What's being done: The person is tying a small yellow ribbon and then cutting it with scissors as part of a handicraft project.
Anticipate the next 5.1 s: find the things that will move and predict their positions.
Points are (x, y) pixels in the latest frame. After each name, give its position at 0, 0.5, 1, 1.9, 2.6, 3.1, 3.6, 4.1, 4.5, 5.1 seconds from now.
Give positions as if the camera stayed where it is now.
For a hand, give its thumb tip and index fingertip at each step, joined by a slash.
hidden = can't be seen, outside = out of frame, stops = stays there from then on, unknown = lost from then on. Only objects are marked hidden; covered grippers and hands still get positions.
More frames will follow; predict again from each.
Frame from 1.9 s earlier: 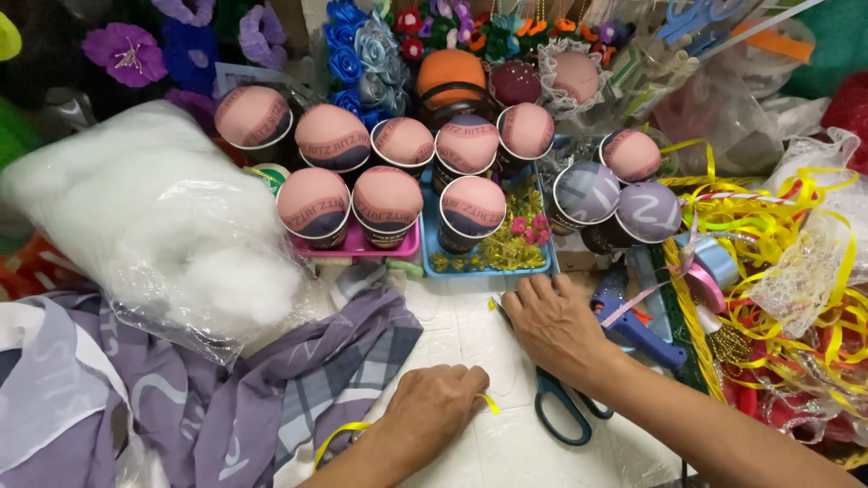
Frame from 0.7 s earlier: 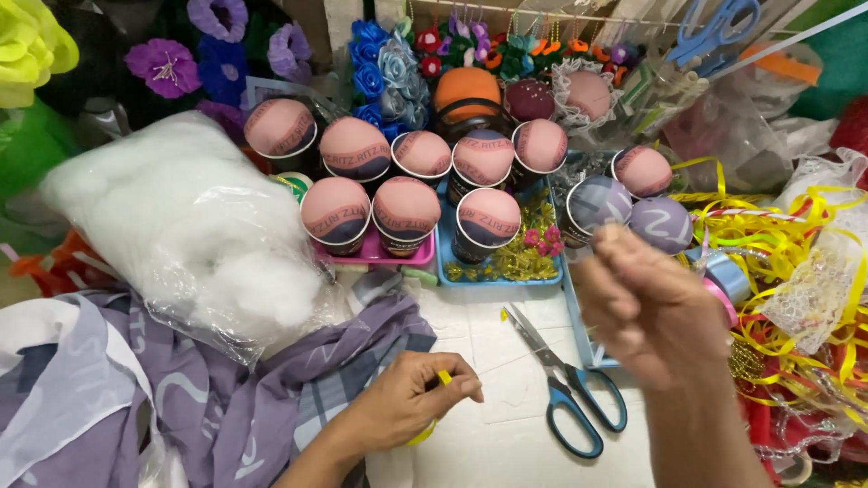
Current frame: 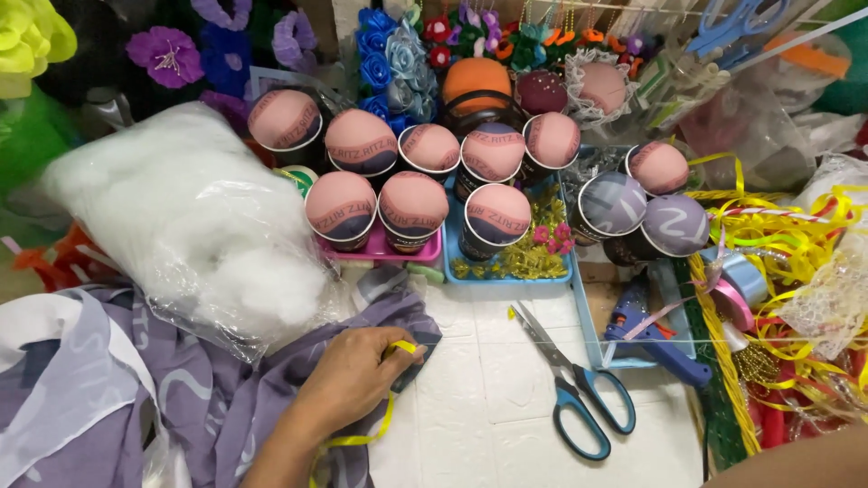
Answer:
long thin yellow ribbon: (403, 348) (428, 381) (394, 324) (418, 323) (444, 354) (444, 354) (442, 366) (447, 372) (545, 372) (541, 364)
tiny folded yellow ribbon piece: (511, 313) (511, 313) hidden hidden (461, 350) (461, 348) (553, 298) (568, 303) stops
sewing needle with thread: (602, 268) (593, 282) (458, 322) (451, 322) (451, 322) (451, 322) (451, 322) (451, 322) hidden hidden
left hand: (418, 349)/(407, 368) (456, 437)/(450, 384) (386, 329)/(375, 288) (420, 332)/(427, 328) (456, 352)/(462, 362) (453, 352)/(459, 357) (463, 372)/(461, 340) (476, 370)/(481, 357) (525, 366)/(535, 346) (567, 375)/(564, 373)

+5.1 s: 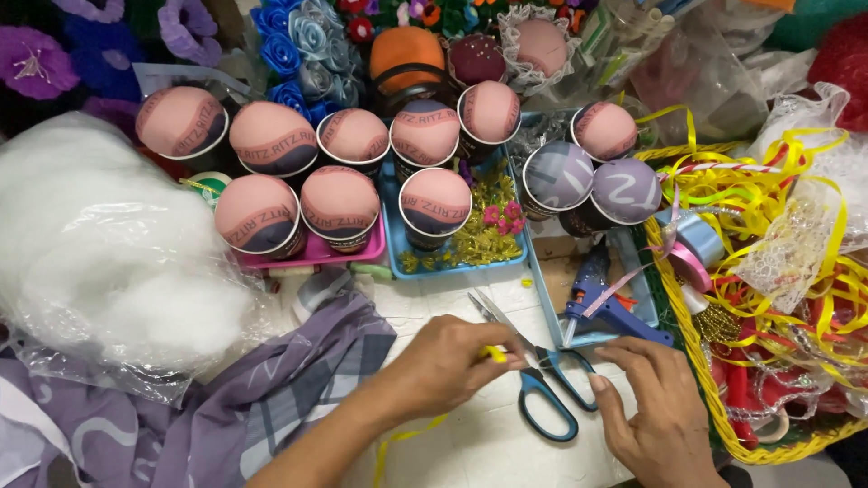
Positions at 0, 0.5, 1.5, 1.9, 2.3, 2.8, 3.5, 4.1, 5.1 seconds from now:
long thin yellow ribbon: (495, 355) (345, 398) (377, 399) (361, 339) (383, 337) (324, 336) (111, 334) (270, 365) (369, 295)
purple and white patterned fabric: (149, 427) (149, 427) (149, 427) (149, 427) (149, 427) (129, 444) (49, 450) (97, 437) (97, 437)
sewing needle with thread: hidden hidden hidden (406, 333) (393, 319) hidden hidden hidden (424, 296)
left hand: (521, 364)/(519, 361) (399, 415)/(401, 425) (389, 401)/(405, 375) (365, 349)/(368, 354) (374, 344)/(371, 354) (304, 332)/(299, 338) (77, 330)/(104, 311) (283, 362)/(299, 354) (362, 302)/(370, 299)
right hand: (598, 377)/(599, 350) (543, 408)/(548, 371) (472, 362)/(466, 329) (414, 344)/(424, 333) (411, 333)/(411, 327) (475, 309)/(473, 312) (263, 401)/(269, 387) (319, 361)/(335, 360) (436, 298)/(428, 290)

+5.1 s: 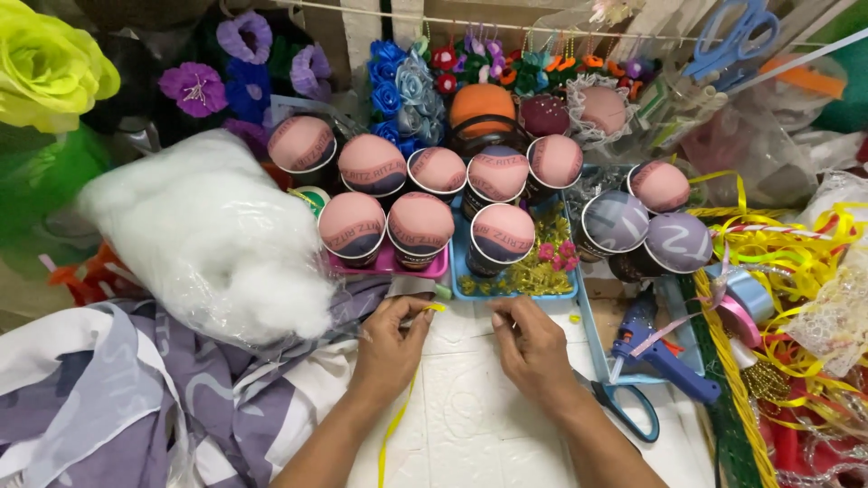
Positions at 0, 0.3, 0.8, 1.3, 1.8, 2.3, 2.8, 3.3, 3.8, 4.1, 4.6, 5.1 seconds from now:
long thin yellow ribbon: (433, 308) (441, 315) (445, 309) (461, 316) (469, 330) (460, 330) (450, 324) (459, 330) (463, 329) (462, 330) (454, 341) (449, 334)
sewing needle with thread: (490, 312) (476, 305) (474, 306) (475, 309) (472, 323) (459, 319) (452, 314) (463, 326) hidden hidden hidden (452, 322)
left hand: (426, 313)/(433, 311) (430, 318)/(442, 314) (443, 316)/(450, 316) (465, 319)/(470, 321) (468, 331)/(470, 331) (459, 329)/(465, 336) (450, 323)/(457, 327) (453, 330)/(459, 334) (456, 332)/(460, 331) (455, 336)/(459, 338) (452, 333)/(458, 341) (446, 326)/(454, 329)
right hand: (496, 317)/(489, 309) (480, 308)/(478, 289) (478, 311)/(475, 286) (483, 311)/(475, 301) (479, 319)/(475, 324) (470, 323)/(464, 322) (476, 327)/(453, 309) (469, 323)/(464, 323) (478, 328)/(476, 334) (476, 327)/(476, 334) (472, 331)/(464, 333) (477, 335)/(454, 321)

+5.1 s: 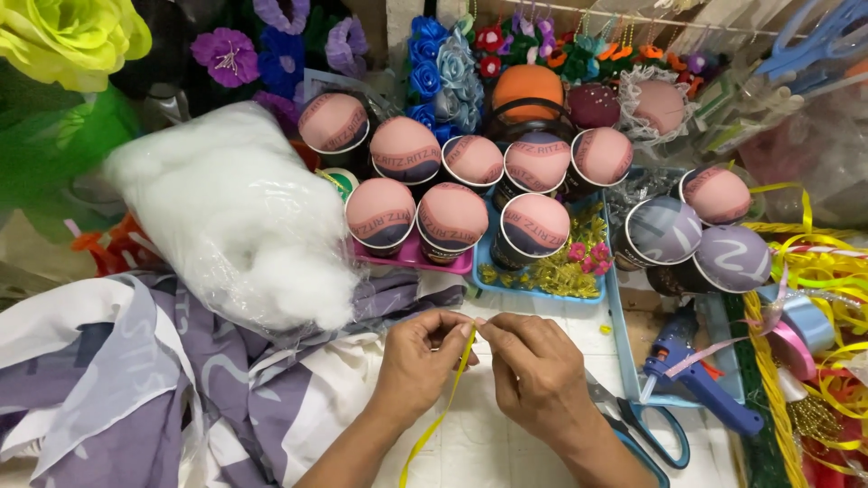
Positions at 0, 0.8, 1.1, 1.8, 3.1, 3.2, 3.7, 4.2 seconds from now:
long thin yellow ribbon: (472, 336) (487, 335) (481, 339) (462, 334) (488, 333) stops
sewing needle with thread: (477, 324) hidden hidden (467, 319) (490, 333) stops
left hand: (469, 326)/(477, 329) (485, 342)/(487, 343) (476, 336)/(482, 345) (463, 317)/(466, 329) (485, 341)/(490, 322) stops
right hand: (503, 340)/(480, 324) (504, 333)/(500, 340) (499, 332)/(492, 338) (505, 338)/(470, 317) (497, 333)/(494, 349) (499, 332)/(497, 347) (495, 336)/(496, 347) (499, 333)/(496, 340)

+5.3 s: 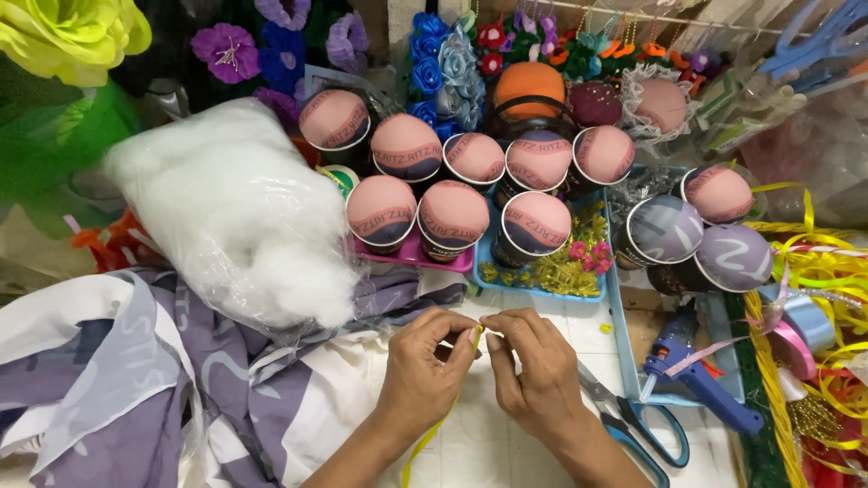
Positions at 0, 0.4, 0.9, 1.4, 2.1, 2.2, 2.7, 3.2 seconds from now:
right hand: (494, 333)/(485, 322) (498, 332)/(491, 333) (499, 331)/(497, 335) (495, 332)/(484, 326) (500, 330)/(493, 323) (498, 331)/(491, 326) (503, 330)/(499, 336) (497, 333)/(491, 340)

